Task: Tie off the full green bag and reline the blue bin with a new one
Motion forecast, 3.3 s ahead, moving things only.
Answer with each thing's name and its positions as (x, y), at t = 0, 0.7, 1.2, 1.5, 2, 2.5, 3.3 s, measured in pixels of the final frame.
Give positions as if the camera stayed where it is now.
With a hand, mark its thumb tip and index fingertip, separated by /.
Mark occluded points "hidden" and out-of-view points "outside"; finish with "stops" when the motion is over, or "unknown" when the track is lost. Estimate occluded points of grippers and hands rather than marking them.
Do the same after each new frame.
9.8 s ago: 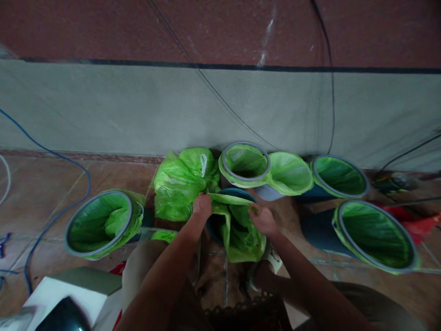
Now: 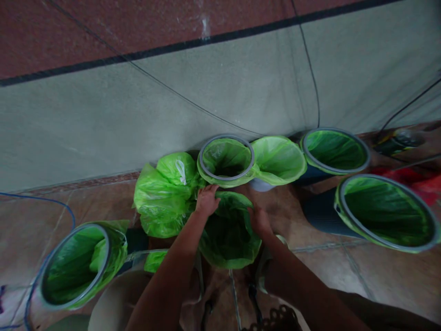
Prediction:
grey bin rim ring: (227, 157) (227, 157) (227, 157) (225, 158) (222, 156) (228, 234) (228, 230)
left hand: (219, 199)/(219, 188) (218, 192)/(218, 197) (215, 207)/(216, 195) (212, 203)/(206, 192) (190, 192)/(190, 189) (193, 217)/(195, 222) (194, 223)/(194, 216)
right hand: (248, 209)/(247, 208) (236, 193)/(235, 199) (237, 203)/(237, 200) (249, 169)/(253, 170) (249, 160)/(254, 159) (264, 229)/(265, 228) (262, 223)/(263, 221)

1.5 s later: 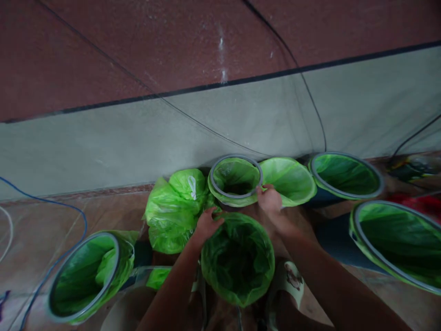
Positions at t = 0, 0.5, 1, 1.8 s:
grey bin rim ring: (236, 177) (233, 174) (237, 254) (237, 250)
left hand: (221, 220)/(216, 208) (202, 207)/(201, 204) (204, 233)/(205, 238) (203, 239)/(203, 232)
right hand: (259, 188)/(263, 189) (259, 180)/(264, 178) (275, 252)/(276, 251) (272, 245)/(274, 243)

